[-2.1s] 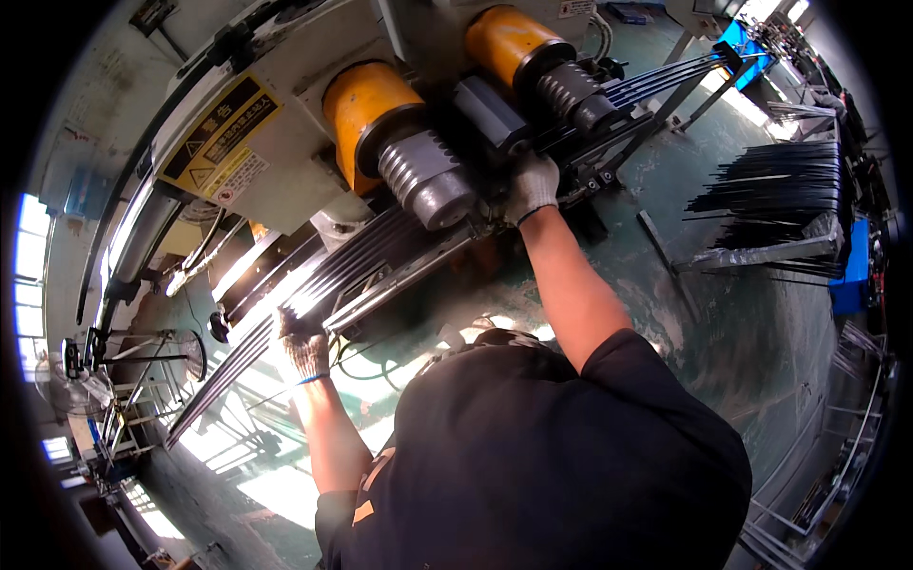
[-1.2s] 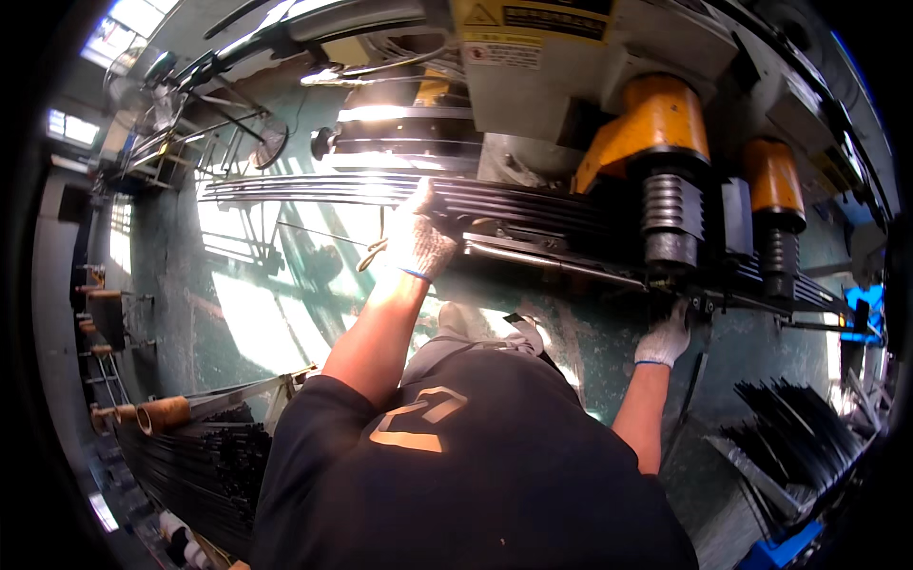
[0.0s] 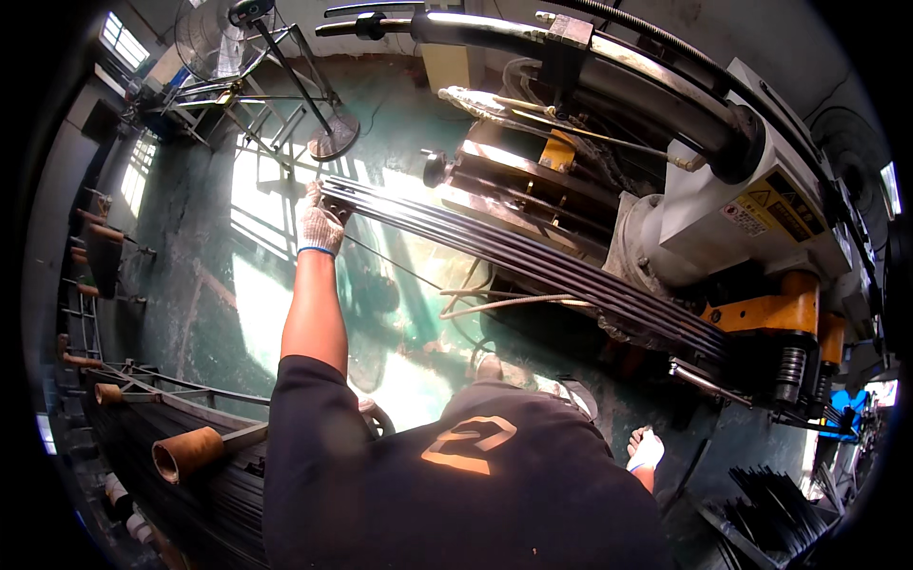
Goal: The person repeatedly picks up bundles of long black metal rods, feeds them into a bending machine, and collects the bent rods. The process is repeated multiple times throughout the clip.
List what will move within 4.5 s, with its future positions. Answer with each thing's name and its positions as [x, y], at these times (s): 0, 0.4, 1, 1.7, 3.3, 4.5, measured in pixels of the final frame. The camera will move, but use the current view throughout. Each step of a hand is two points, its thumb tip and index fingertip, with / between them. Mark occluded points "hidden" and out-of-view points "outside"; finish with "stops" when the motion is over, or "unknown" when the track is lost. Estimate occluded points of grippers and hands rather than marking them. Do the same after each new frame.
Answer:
bundle of long black metal rods: [685, 328] [687, 331] [707, 346] [700, 370] [764, 372] [781, 349]
left hand: [309, 184]/[324, 181] [330, 179]/[329, 173] [314, 181]/[329, 169] [350, 254]/[371, 254] [555, 254]/[565, 234] [887, 243]/[884, 213]
right hand: [648, 424]/[642, 434] [635, 430]/[631, 442] [634, 423]/[628, 429] [633, 418]/[631, 425] [783, 399]/[776, 388] [793, 357]/[792, 351]

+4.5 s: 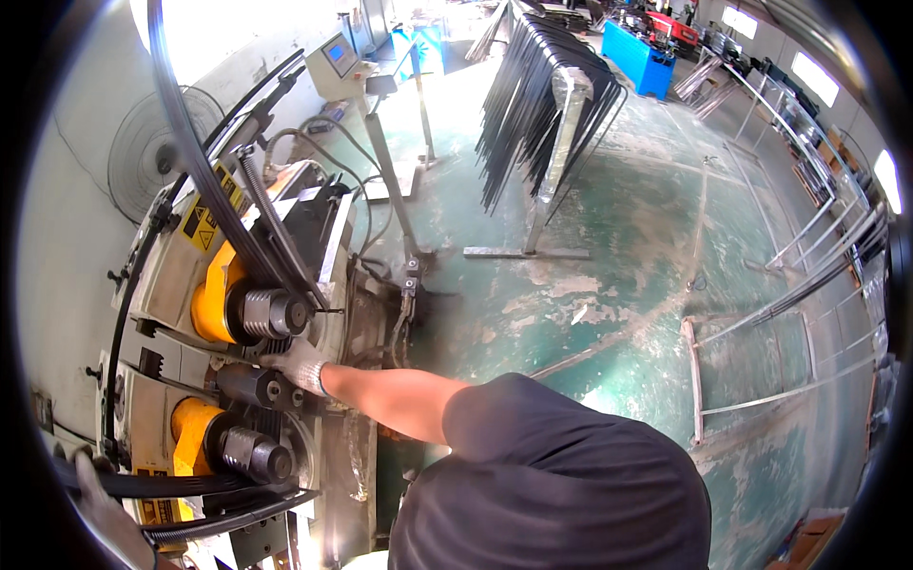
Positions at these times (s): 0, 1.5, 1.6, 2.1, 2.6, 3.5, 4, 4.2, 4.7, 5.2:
bundle of long black metal rods: [274, 356] [257, 352] [257, 351] [267, 367] [287, 381] [292, 392] [483, 270] [564, 192] [574, 88] [567, 77]
right hand: [263, 361]/[267, 344] [260, 361]/[262, 347] [260, 362]/[262, 347] [275, 371]/[277, 366] [277, 374]/[280, 371] [275, 377]/[277, 371] [457, 266]/[455, 273] [555, 164]/[556, 171] [584, 75]/[583, 66] [567, 58]/[559, 47]

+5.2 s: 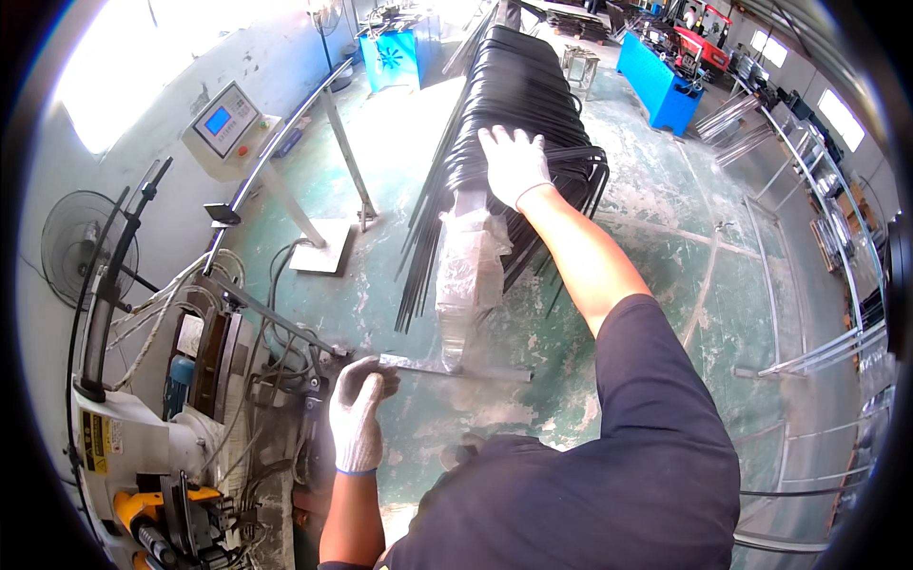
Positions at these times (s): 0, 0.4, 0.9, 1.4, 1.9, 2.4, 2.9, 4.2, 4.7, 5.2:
bundle of long black metal rods: [525, 154] [520, 127] [510, 86] hidden hidden hidden hidden hidden hidden hidden
left hand: [374, 377]/[375, 363] [390, 378]/[391, 373] [393, 399]/[390, 395] [400, 509]/[399, 503] outside outside outside outside outside unknown
right hand: [499, 154]/[491, 126] [510, 135]/[501, 106] [506, 103]/[505, 78] [506, 235]/[513, 222] [384, 475]/[379, 468] outside unknown

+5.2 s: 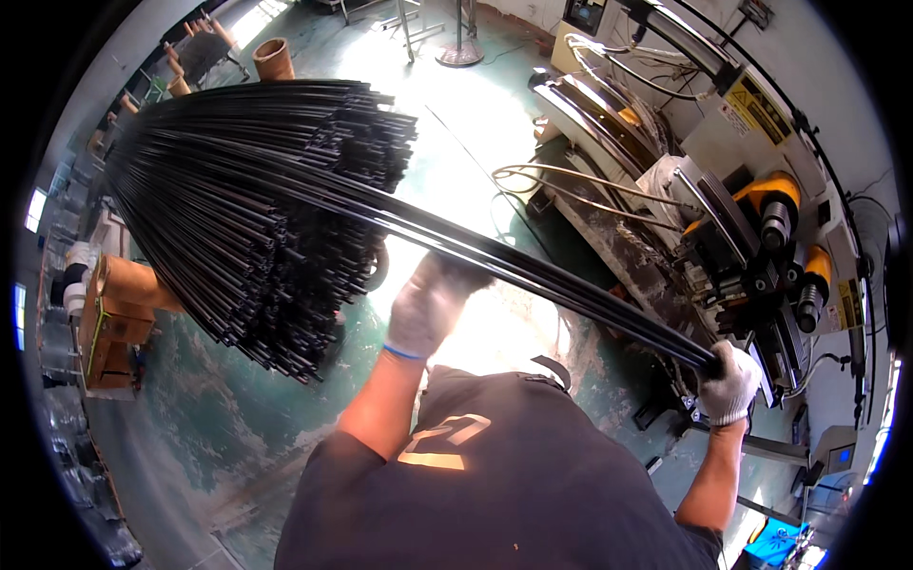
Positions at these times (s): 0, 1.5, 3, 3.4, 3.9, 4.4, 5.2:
bundle of long black metal rods: [421, 228] [728, 296] [733, 295] [694, 270] [702, 131] [685, 89] [731, 136]
left hand: [429, 255]/[460, 242] [615, 81]/[621, 88] [633, 113]/[637, 120] [661, 130]/[666, 145] [507, 33]/[521, 43] [483, 20]/[483, 22] [479, 19]/[486, 22]
right hand: [703, 361]/[715, 362] [776, 311]/[771, 308] [772, 303]/[762, 298] [750, 312]/[756, 318] [674, 360]/[662, 365] [627, 339]/[619, 343] [616, 327]/[607, 334]

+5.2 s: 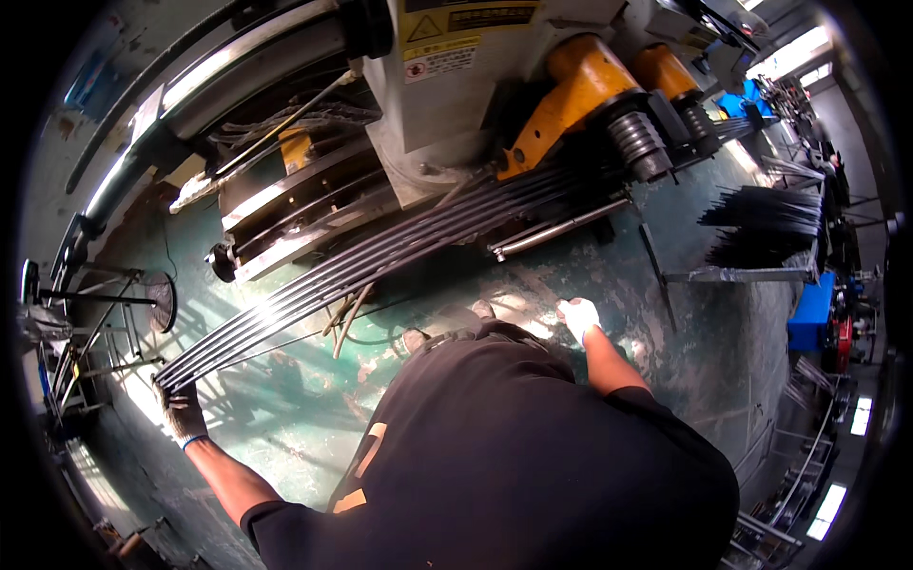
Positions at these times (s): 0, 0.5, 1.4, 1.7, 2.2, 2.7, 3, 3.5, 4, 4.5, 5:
bundle of long black metal rods: [549, 188] [576, 173] [623, 156] [623, 156] [623, 156] [673, 148] [666, 149] [636, 124] stops
left hand: [157, 379]/[157, 363] [147, 413]/[156, 389] [352, 289]/[360, 287] [394, 295]/[400, 294] [347, 260]/[361, 241] [222, 253]/[208, 213] outside outside outside outside outside
right hand: [559, 302]/[560, 311] [542, 286]/[546, 291] [578, 277]/[578, 284] [582, 345]/[586, 353] [617, 230]/[615, 230] [668, 142]/[646, 139] [650, 120]/[641, 119] stops

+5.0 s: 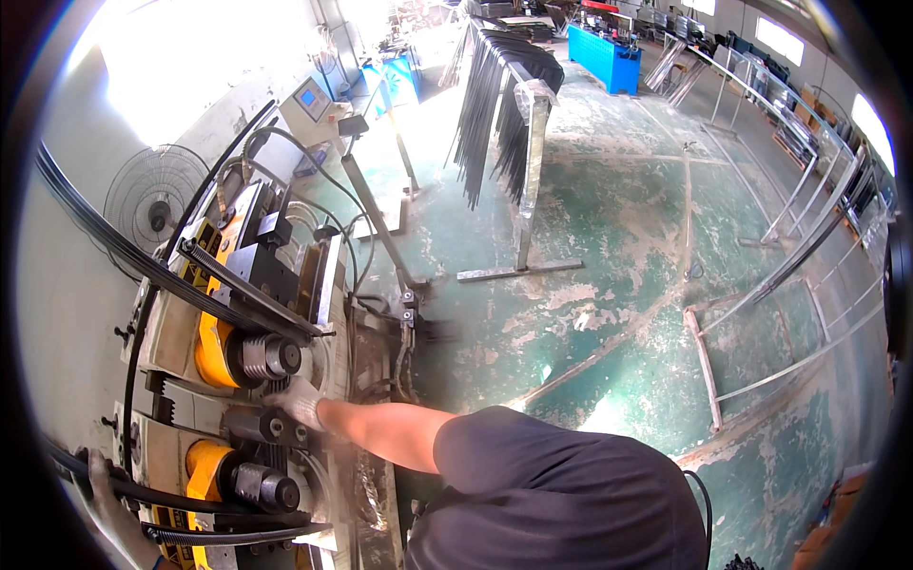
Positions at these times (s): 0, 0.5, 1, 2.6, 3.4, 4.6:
bundle of long black metal rods: [274, 399] [291, 410] [297, 428] [556, 164] [501, 86] hidden
left hand: [92, 455]/[90, 446] [88, 478]/[93, 473] [102, 497]/[93, 488] [460, 447]/[462, 435] [534, 260]/[528, 266] [653, 528]/[649, 530]
right hand: [267, 399]/[271, 395] [281, 411]/[278, 402] [284, 408]/[283, 400] [539, 148]/[542, 150] [497, 103]/[496, 99] outside

